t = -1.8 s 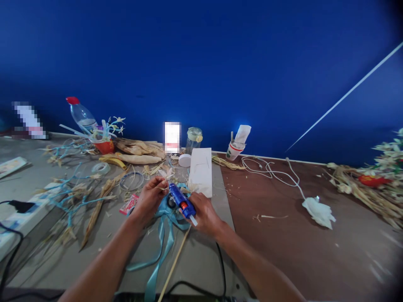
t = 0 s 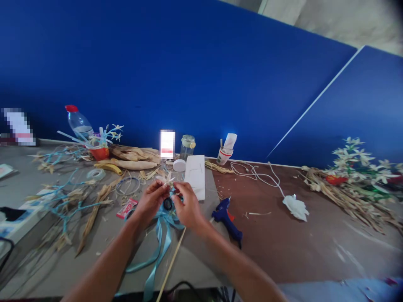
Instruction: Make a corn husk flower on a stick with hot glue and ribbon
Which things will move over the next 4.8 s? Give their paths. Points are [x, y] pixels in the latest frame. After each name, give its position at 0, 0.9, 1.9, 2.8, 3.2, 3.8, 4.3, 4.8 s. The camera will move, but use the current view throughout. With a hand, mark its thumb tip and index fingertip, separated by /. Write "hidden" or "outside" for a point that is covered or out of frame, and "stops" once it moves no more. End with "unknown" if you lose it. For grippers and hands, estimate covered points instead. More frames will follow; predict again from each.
small corn husk flower: [167, 180] [170, 182] [170, 185] [170, 189] [172, 189] [176, 192] stops
left hand: [168, 186]/[165, 186] [169, 187]/[167, 189] [167, 189]/[169, 189] [171, 191]/[169, 191] [172, 191]/[169, 191] [175, 193]/[175, 195] [174, 193]/[174, 196] [175, 194]/[174, 198]
right hand: [177, 195]/[173, 184] [167, 204]/[168, 184] [178, 193]/[174, 188] unknown

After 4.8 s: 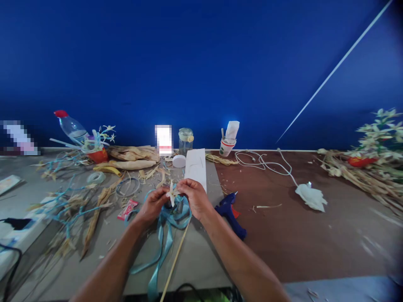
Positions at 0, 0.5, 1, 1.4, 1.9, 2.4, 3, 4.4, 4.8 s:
small corn husk flower: [172, 193] [173, 193] [173, 193] [164, 184] [161, 177] [152, 175] [124, 167] [142, 162] [151, 167]
light blue satin ribbon: [166, 228] [166, 228] [166, 228] [166, 228] [166, 228] [166, 228] [159, 226] [179, 227] [170, 227]
left hand: [171, 194]/[172, 198] [173, 196]/[173, 197] [171, 195]/[172, 199] [165, 191]/[165, 190] [164, 188]/[162, 187] [156, 183]/[155, 183] [135, 176]/[132, 177] [145, 172]/[142, 173] [157, 178]/[154, 179]
right hand: [177, 186]/[178, 188] [178, 186]/[181, 188] [187, 176]/[182, 180] [180, 182]/[184, 188] [173, 189]/[176, 192] [182, 180]/[186, 193] [159, 211]/[155, 215] [255, 142]/[247, 155] [207, 143]/[204, 151]

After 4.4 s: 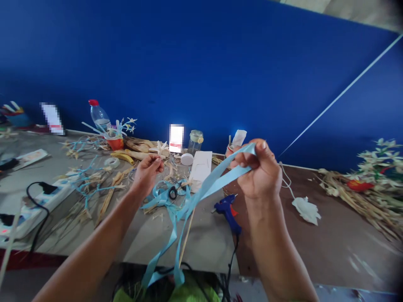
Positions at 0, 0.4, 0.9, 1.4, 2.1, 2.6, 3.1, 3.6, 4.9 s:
small corn husk flower: [162, 150] [171, 155] [171, 153] [160, 157] [169, 164] [171, 160] [175, 157] [181, 164] [179, 167]
light blue satin ribbon: [192, 201] [183, 203] [169, 201] [162, 201] [171, 206] [174, 206] [177, 207] [176, 209] [176, 210]
left hand: [163, 159]/[160, 160] [174, 164]/[171, 165] [174, 166]/[172, 166] [161, 167]/[159, 167] [170, 174]/[167, 174] [173, 170]/[169, 170] [176, 166]/[173, 166] [182, 172]/[179, 172] [180, 174]/[179, 173]
right hand: [262, 140]/[255, 150] [224, 138]/[220, 145] [192, 159]/[188, 164] [257, 156]/[242, 143] [249, 158]/[254, 142] [227, 158]/[221, 158] [179, 170]/[176, 178] [182, 170]/[178, 172] [182, 172]/[183, 164]

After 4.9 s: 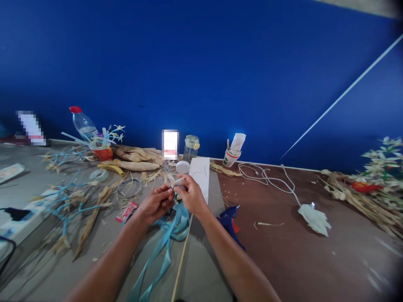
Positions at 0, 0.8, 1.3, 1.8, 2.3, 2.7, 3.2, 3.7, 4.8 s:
blue hot glue gun: [228, 219] [228, 219] [228, 219] [228, 222] [241, 217] [198, 205] [189, 203] [189, 202] [184, 203]
right hand: [175, 187]/[177, 177] [175, 190]/[179, 178] [211, 202]/[211, 193] [229, 234]/[235, 226] [240, 222]/[235, 218] [195, 221]/[193, 209] [185, 212]/[187, 209] [185, 210]/[190, 210] [183, 213]/[191, 214]

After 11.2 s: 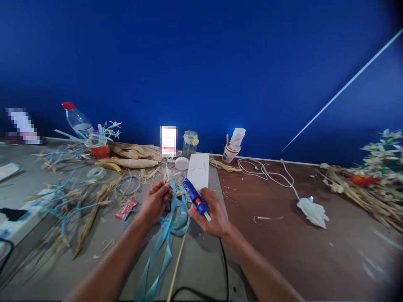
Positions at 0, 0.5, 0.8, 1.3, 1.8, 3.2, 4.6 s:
blue hot glue gun: [196, 199] [232, 208] [229, 209] stops
small corn husk flower: [167, 174] [168, 176] [168, 176] [169, 177] [172, 179] [176, 181] [179, 182]
right hand: [192, 208]/[198, 206] [236, 217]/[236, 214] [236, 213]/[236, 204] [180, 196]/[179, 187] [176, 188]/[179, 190] [177, 186]/[175, 186] [180, 185]/[178, 185]

